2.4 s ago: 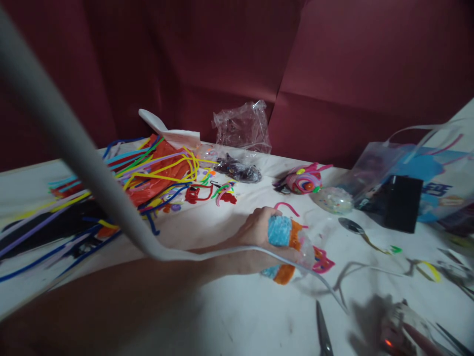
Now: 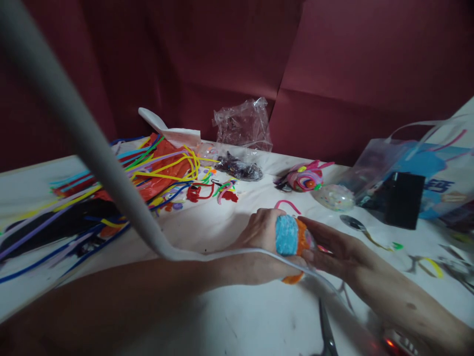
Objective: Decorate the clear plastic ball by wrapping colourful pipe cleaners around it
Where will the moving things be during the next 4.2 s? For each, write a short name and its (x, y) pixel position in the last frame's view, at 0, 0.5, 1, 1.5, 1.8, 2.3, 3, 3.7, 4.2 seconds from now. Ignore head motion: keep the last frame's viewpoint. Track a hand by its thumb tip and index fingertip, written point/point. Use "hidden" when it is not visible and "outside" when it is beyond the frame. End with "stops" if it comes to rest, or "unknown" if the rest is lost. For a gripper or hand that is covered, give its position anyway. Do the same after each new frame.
clear plastic ball wrapped in blue and orange pipe cleaners: (293, 247) (293, 248) (294, 244) (296, 246) (295, 243) (290, 240) (288, 240) (288, 242) (283, 242)
left hand: (306, 267)/(289, 215) (307, 261)/(294, 222) (311, 288)/(293, 218) (316, 295)/(293, 218) (306, 279)/(295, 220) (305, 262)/(287, 217) (302, 253)/(282, 218) (302, 251)/(283, 218) (292, 227)/(275, 217)
right hand: (299, 244)/(287, 219) (302, 246)/(289, 221) (301, 242)/(287, 221) (298, 243)/(288, 222) (297, 241)/(287, 222) (298, 236)/(289, 219) (291, 232)/(290, 222) (307, 225)/(288, 214) (282, 260)/(293, 208)

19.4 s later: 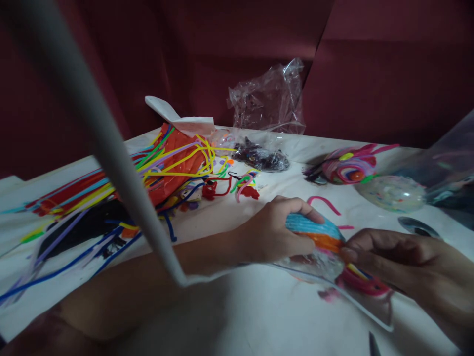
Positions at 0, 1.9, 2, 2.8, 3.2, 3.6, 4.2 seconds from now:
clear plastic ball wrapped in blue and orange pipe cleaners: (314, 247) (321, 250) (321, 250) (324, 253) (327, 256) (318, 251) (309, 220)
orange pipe cleaner: (339, 249) (340, 249) (339, 249) (341, 254) (341, 255) (371, 247) (425, 232)
left hand: (315, 247)/(321, 225) (318, 248)/(321, 230) (319, 250)/(323, 230) (319, 255)/(329, 236) (324, 257)/(328, 239) (311, 234)/(309, 221) (269, 176)/(268, 186)
right hand: (344, 247)/(350, 268) (349, 254)/(349, 275) (351, 253)/(344, 268) (351, 255)/(345, 273) (350, 260)/(345, 275) unknown

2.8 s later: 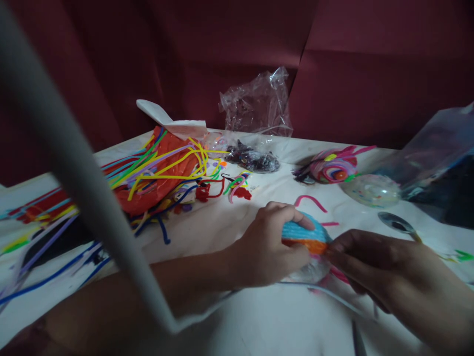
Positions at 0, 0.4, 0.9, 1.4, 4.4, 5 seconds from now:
clear plastic ball wrapped in blue and orange pipe cleaners: (306, 247) (307, 250) (300, 246) (288, 202) stops
orange pipe cleaner: (324, 248) (324, 249) (349, 240) (391, 224) (278, 199) (295, 206)
left hand: (305, 250)/(313, 232) (309, 252)/(313, 235) (297, 231)/(296, 219) (259, 177)/(258, 187) (291, 197)/(284, 207) (301, 205)/(295, 210)

